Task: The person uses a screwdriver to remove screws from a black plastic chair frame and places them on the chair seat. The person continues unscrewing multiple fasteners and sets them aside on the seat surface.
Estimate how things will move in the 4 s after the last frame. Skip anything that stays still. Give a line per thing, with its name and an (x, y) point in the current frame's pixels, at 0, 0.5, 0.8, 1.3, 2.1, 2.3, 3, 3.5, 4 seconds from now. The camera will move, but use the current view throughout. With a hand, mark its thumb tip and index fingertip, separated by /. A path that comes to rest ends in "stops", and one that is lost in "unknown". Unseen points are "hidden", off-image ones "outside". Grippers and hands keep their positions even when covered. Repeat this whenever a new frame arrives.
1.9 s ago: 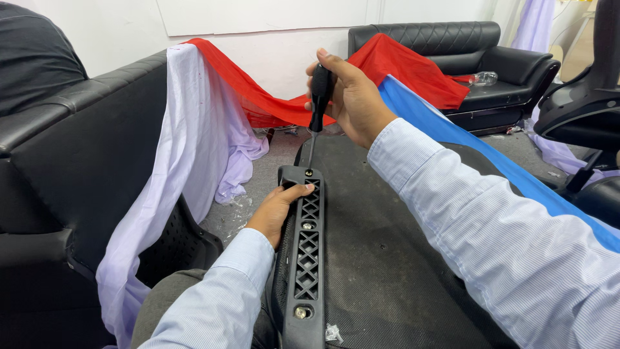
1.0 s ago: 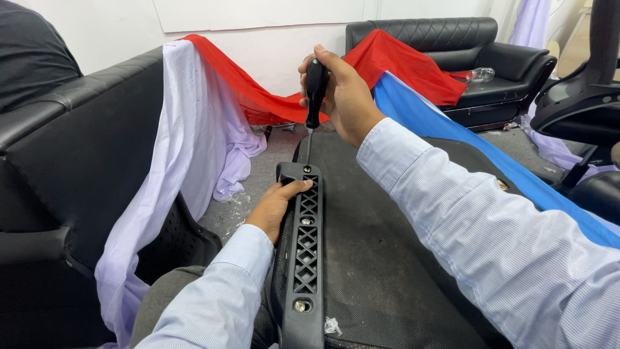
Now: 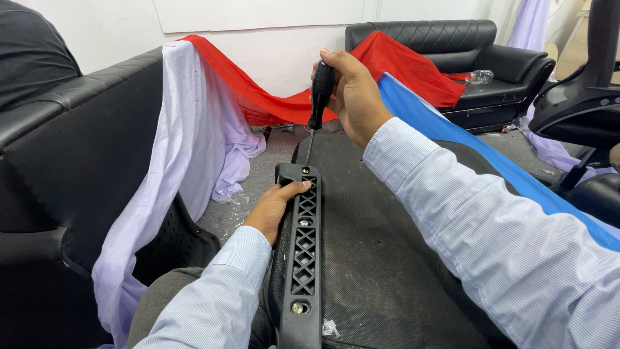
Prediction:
right hand: (326, 48)/(323, 68) (329, 49)/(312, 73) (317, 49)/(316, 68) (331, 48)/(313, 75) (328, 49)/(305, 67) (330, 42)/(311, 66) (321, 47)/(299, 76) (310, 50)/(300, 68) (332, 45)/(316, 68)

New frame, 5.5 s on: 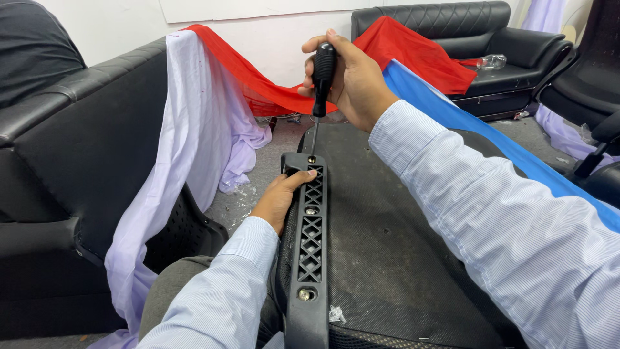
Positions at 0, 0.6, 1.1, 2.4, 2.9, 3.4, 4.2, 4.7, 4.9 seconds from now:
black-handled screwdriver: (321, 96) (313, 96) (312, 96) (329, 87) (337, 89) (339, 99) (370, 123) (358, 157) (360, 156)
left hand: (311, 173)/(309, 180) (312, 174)/(310, 178) (313, 175)/(312, 177) (313, 173)/(309, 180) (313, 174)/(307, 180) (313, 174)/(308, 181) (311, 175)/(304, 181) (313, 170)/(298, 175) (288, 170)/(306, 185)
right hand: (336, 31)/(308, 54) (317, 29)/(301, 54) (310, 28)/(304, 50) (348, 14)/(336, 29) (352, 24)/(349, 32) (356, 37)/(355, 45) (331, 84)/(333, 89) (318, 153)/(316, 159) (315, 154)/(326, 157)

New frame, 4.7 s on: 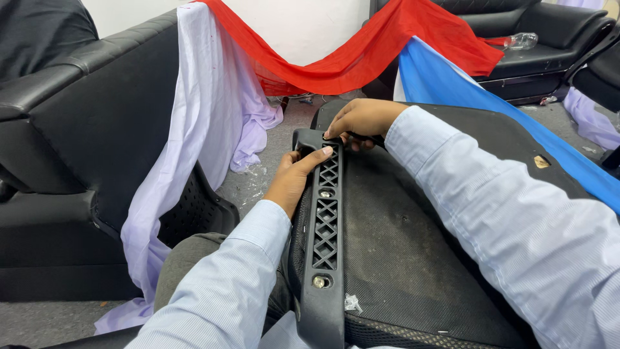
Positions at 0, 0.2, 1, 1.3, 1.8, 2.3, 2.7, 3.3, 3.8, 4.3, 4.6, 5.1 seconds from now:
black-handled screwdriver: (373, 139) (375, 138) (371, 140) (371, 139) (370, 139) (371, 137) (370, 129) (364, 122) (357, 129) (363, 130) (363, 131) (381, 64)
metal screw: (326, 137) (328, 135) (328, 133) (328, 131) (328, 133) (326, 129) (325, 126) (318, 126) (319, 129) stops
left hand: (326, 151)/(310, 156) (300, 151)/(318, 167) (312, 147)/(323, 159) (313, 145)/(322, 158) (316, 145)/(320, 160) (300, 144)/(314, 146) (333, 131)/(337, 144) (337, 139)/(336, 140) (336, 139)/(330, 144) (326, 130)/(329, 137) (326, 134)/(324, 143) (328, 134)/(326, 143)
right hand: (331, 134)/(329, 140) (328, 134)/(340, 138) (329, 131)/(336, 135) (329, 131)/(335, 134) (329, 131)/(335, 134) (330, 129)/(333, 135) (327, 127)/(335, 132) (322, 126)/(331, 126) (321, 129)/(336, 132) (316, 125)/(330, 130) (316, 122)/(330, 126) outside/(384, 11)

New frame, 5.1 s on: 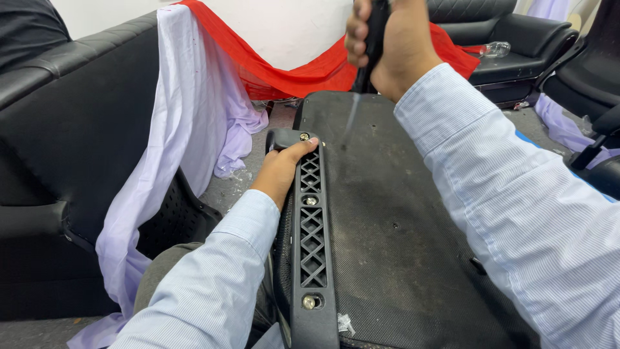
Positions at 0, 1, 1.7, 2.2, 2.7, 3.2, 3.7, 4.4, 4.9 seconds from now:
black-handled screwdriver: (365, 70) (333, 68) (317, 69) (313, 62) (312, 63) (308, 70) (311, 66) (312, 74) (316, 69)
right hand: outside/(368, 16) outside/(347, 15) outside outside/(301, 14) outside/(299, 10) outside outside/(293, 14) outside/(299, 3) outside/(309, 11)

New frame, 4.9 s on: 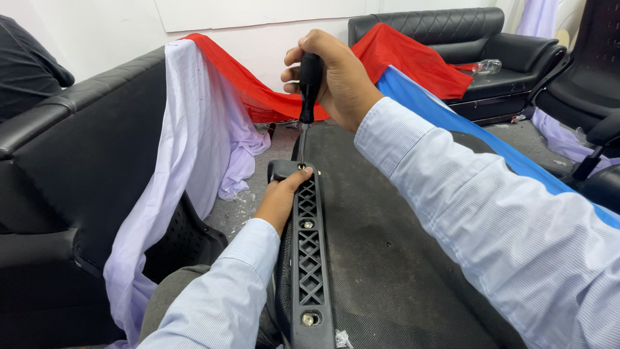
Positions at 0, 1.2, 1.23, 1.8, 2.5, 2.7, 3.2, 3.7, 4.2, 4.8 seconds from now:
black-handled screwdriver: (308, 104) (306, 109) (307, 109) (302, 104) (285, 112) (281, 111) (295, 104) (304, 107) (302, 108) (295, 106)
right hand: (306, 40)/(299, 54) (286, 49)/(294, 61) (286, 50)/(294, 63) (310, 42)/(284, 64) (265, 49)/(257, 73) (259, 52)/(250, 73) (289, 39)/(277, 59) (290, 44)/(295, 56) (291, 45)/(287, 62) (290, 43)/(273, 74)

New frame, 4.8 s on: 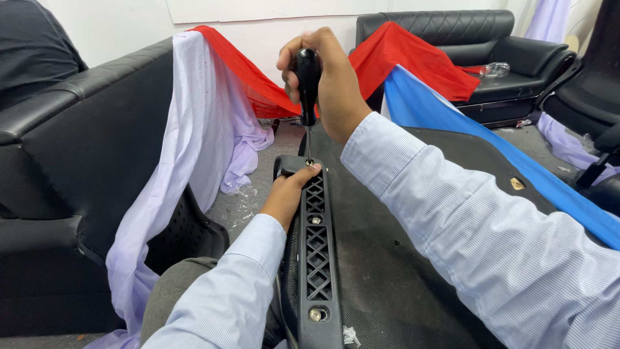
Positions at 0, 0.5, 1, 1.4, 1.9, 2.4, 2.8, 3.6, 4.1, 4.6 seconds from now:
black-handled screwdriver: (308, 102) (313, 105) (311, 101) (312, 107) (318, 106) (318, 103) (305, 106) (326, 97) (450, 160) hidden
black plastic lattice armrest: (317, 247) (316, 248) (315, 248) (316, 248) (314, 245) (317, 246) (317, 245) (318, 247) (310, 245) (287, 237)
left hand: (316, 167)/(314, 176) (315, 169)/(313, 176) (314, 168)/(314, 176) (315, 168)/(316, 176) (314, 168)/(316, 177) (316, 168)/(316, 175) (316, 170)/(319, 179) (316, 168)/(317, 175) (309, 163)/(294, 172) (287, 162)/(287, 171)
right hand: (306, 37)/(288, 68) (304, 42)/(301, 58) (312, 40)/(295, 65) (299, 45)/(302, 63) (322, 36)/(304, 68) (312, 30)/(309, 50) (289, 31)/(286, 64) (323, 31)/(334, 38) (407, 114)/(400, 123) (468, 178)/(475, 188)

